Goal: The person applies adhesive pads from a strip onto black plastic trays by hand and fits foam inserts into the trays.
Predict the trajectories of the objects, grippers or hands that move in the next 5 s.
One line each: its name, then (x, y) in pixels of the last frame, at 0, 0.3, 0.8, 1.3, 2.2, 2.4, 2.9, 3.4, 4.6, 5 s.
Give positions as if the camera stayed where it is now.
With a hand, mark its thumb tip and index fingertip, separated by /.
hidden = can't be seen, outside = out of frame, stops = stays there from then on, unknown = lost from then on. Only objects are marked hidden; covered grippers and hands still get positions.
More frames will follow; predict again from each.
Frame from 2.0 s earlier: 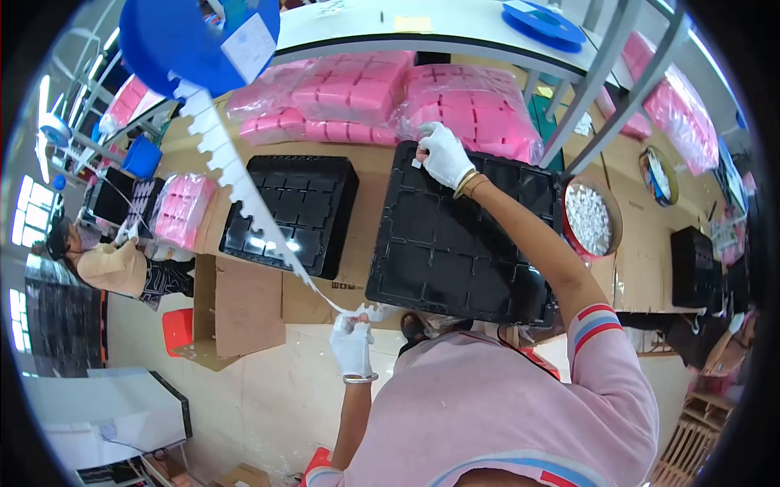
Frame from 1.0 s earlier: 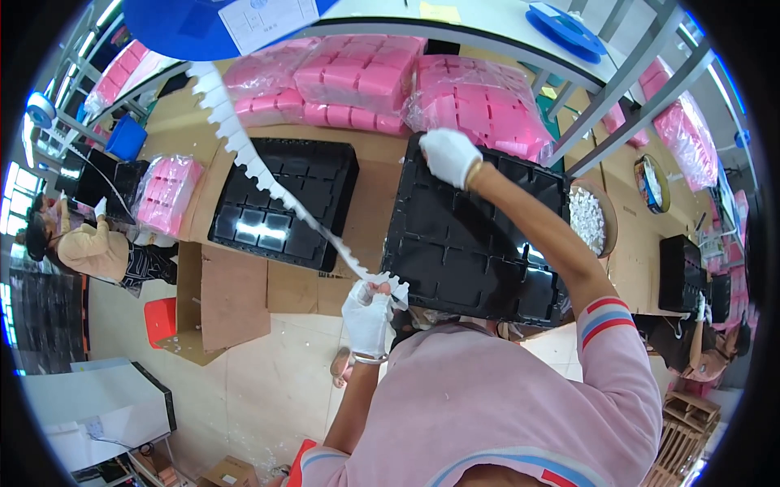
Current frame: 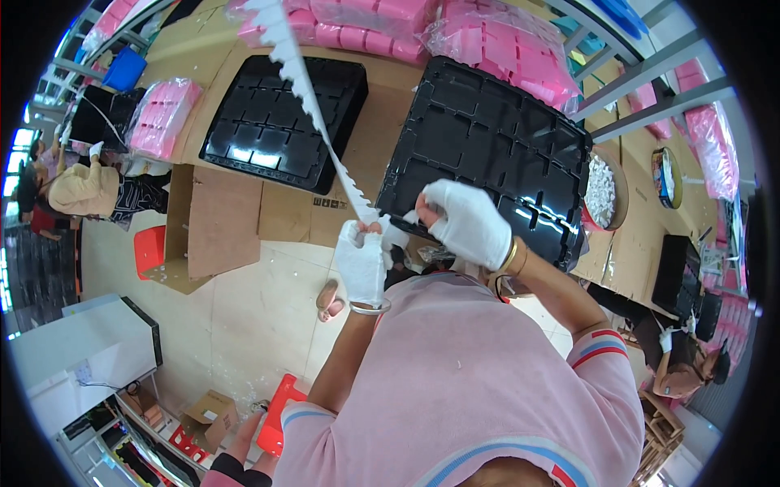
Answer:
white notched adhesive pad strip: (311, 107) (370, 126) (277, 128) (334, 105) (311, 98) (238, 122) (332, 105) (410, 120) (330, 130) (328, 135)
left hand: (379, 221)/(378, 229) (365, 244)/(362, 249) (377, 237)/(376, 239) (404, 229)/(399, 232) (408, 236)/(409, 234) (386, 255)/(387, 262) (420, 267)/(409, 269) (449, 246)/(444, 241) (452, 240)/(443, 232) (451, 245)/(446, 238)
right hand: (424, 215)/(424, 211) (419, 198)/(425, 197) (421, 195)/(426, 195) (436, 236)/(439, 231) (493, 261)/(493, 251) (554, 261)/(556, 257) (546, 253)/(549, 252) (546, 279)/(547, 275) (543, 258)/(548, 254) (580, 256)/(583, 251)

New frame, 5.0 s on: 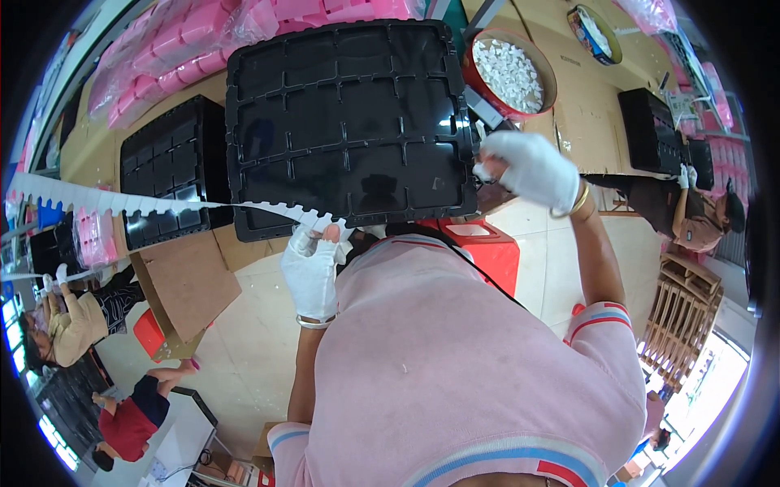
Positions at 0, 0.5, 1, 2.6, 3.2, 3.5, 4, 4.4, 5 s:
white notched adhesive pad strip: (165, 203) (162, 207) (165, 207) (113, 219) (231, 9) outside (222, 15) (217, 23) (207, 22)
left hand: (329, 225)/(324, 219) (357, 216)/(350, 207) (357, 207)/(361, 208) (220, 228)/(214, 222) (383, 59)/(397, 69) (415, 38)/(412, 54) (401, 49)/(408, 52) (400, 48)/(405, 53) (399, 47)/(400, 50)
right hand: (488, 166)/(490, 159) (505, 80)/(506, 76) (382, 206)/(380, 195) (428, 36)/(428, 33) (445, 104)/(390, 45) (440, 101)/(431, 89) (453, 65)/(448, 52) (435, 47)/(436, 42) (421, 51)/(434, 43)

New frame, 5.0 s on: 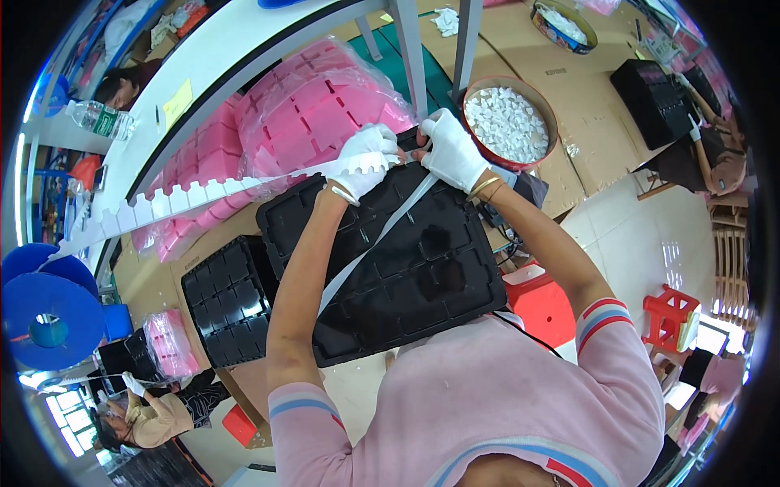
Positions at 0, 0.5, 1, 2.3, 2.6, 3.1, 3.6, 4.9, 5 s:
white notched adhesive pad strip: (219, 191) (231, 186) (231, 166) (220, 169) (228, 165) (220, 174) (206, 237) (199, 395) (199, 395)
left hand: (396, 159)/(398, 161) (404, 158)/(401, 153) (404, 158)/(403, 148) (402, 157)/(399, 151) (410, 151)/(413, 145) (409, 153)/(408, 144) (399, 158)/(395, 148) (286, 409)/(290, 410) (277, 409)/(282, 409)
right hand: (417, 156)/(426, 143) (412, 153)/(425, 140) (413, 150)/(424, 138) (433, 141)/(434, 128) (434, 143)/(435, 129) (436, 144)/(436, 130) (400, 149)/(396, 141) (398, 112)/(395, 109) (394, 109)/(397, 109)

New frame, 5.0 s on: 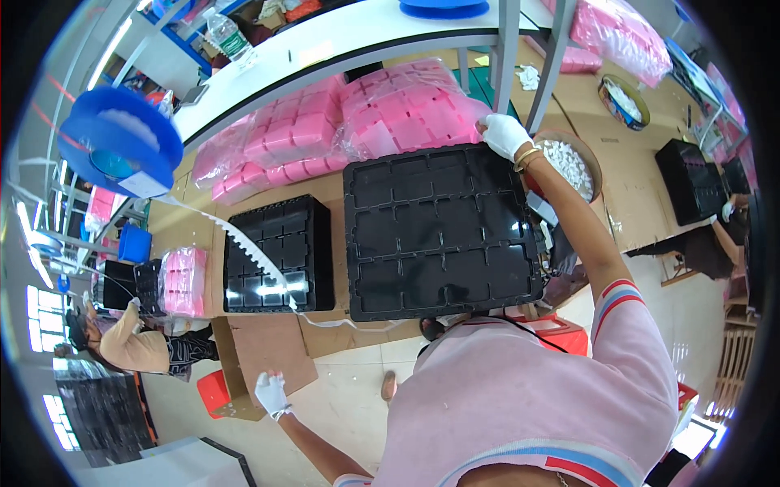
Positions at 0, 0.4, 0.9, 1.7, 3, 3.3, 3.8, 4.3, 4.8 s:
pink slotted foam sheet: (408, 118) (414, 114) (451, 99) (434, 130) (437, 199) (433, 224) (436, 229) stops
left hand: (274, 370)/(279, 372) (343, 190)/(345, 186) (455, 131)/(471, 129) (354, 128)/(355, 125) (374, 226)/(377, 227) (373, 277)/(374, 276) (385, 295)/(395, 296) (351, 313)/(349, 305) (399, 206)/(382, 180)
right hand: (481, 128)/(482, 130) (479, 114)/(481, 119) (469, 86)/(462, 79) (487, 100)/(467, 100) (501, 192)/(495, 173) (499, 225)/(493, 200) (507, 234)/(502, 216) (535, 239)/(533, 212) (457, 195)/(475, 164)

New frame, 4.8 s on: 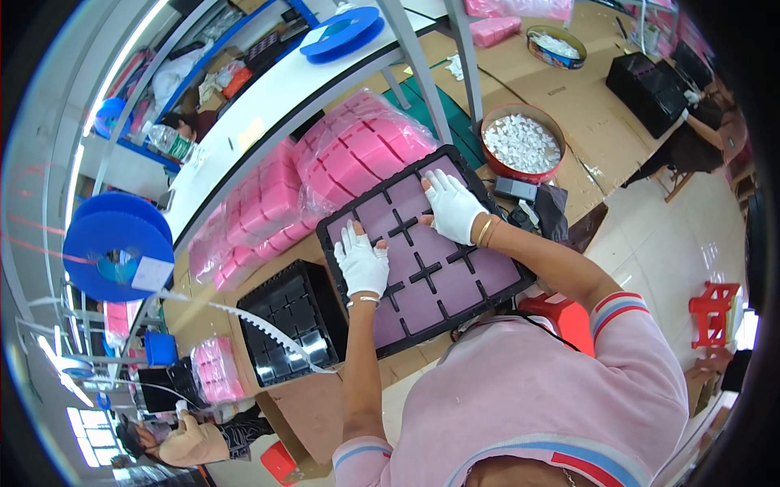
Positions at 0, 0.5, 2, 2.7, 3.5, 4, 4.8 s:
black plastic tray: (420, 250) (424, 252) (455, 225) (329, 299) (293, 320) (285, 334) (285, 325)
pink slotted foam sheet: (418, 250) (421, 251) (411, 211) hidden hidden hidden hidden
left hand: (376, 243)/(352, 224) (354, 242)/(333, 227) (363, 313)/(357, 280) (330, 240)/(324, 229) (301, 292)/(306, 288) (303, 362)/(302, 377) (304, 362)/(292, 374)
right hand: (422, 213)/(429, 177) (433, 199)/(441, 167) (438, 297)/(438, 288) (402, 314)/(383, 311) (432, 311)/(417, 305) stops

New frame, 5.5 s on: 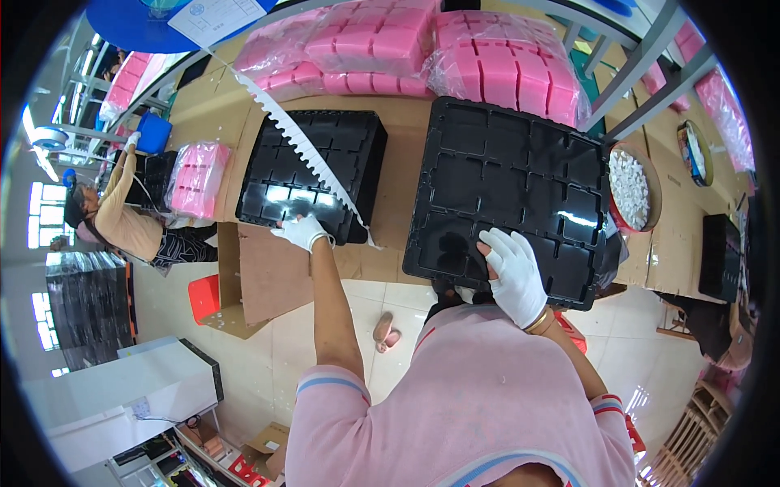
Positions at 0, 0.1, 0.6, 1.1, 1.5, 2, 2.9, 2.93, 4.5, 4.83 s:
white notched adhesive pad strip: (300, 144) (300, 144) (300, 144) (323, 117) (334, 115) (364, 157) (278, 166) (280, 167) (284, 169) (319, 148)
left hand: (298, 217)/(276, 222) (300, 212)/(278, 219) (299, 217)/(284, 213) (382, 201)/(380, 195) (383, 167)/(392, 169) (417, 221)/(424, 217) (395, 247)/(395, 244) (391, 250)/(391, 247) (395, 261)/(397, 258) (401, 265)/(401, 258)
right hand: (496, 264)/(485, 245) (496, 263)/(486, 244) (494, 263)/(487, 245) (488, 251)/(479, 228) (437, 258)/(431, 239) (465, 273)/(471, 259) (456, 213)/(459, 208) (459, 194)/(463, 188) (441, 232)/(442, 229) (469, 118)/(477, 118)

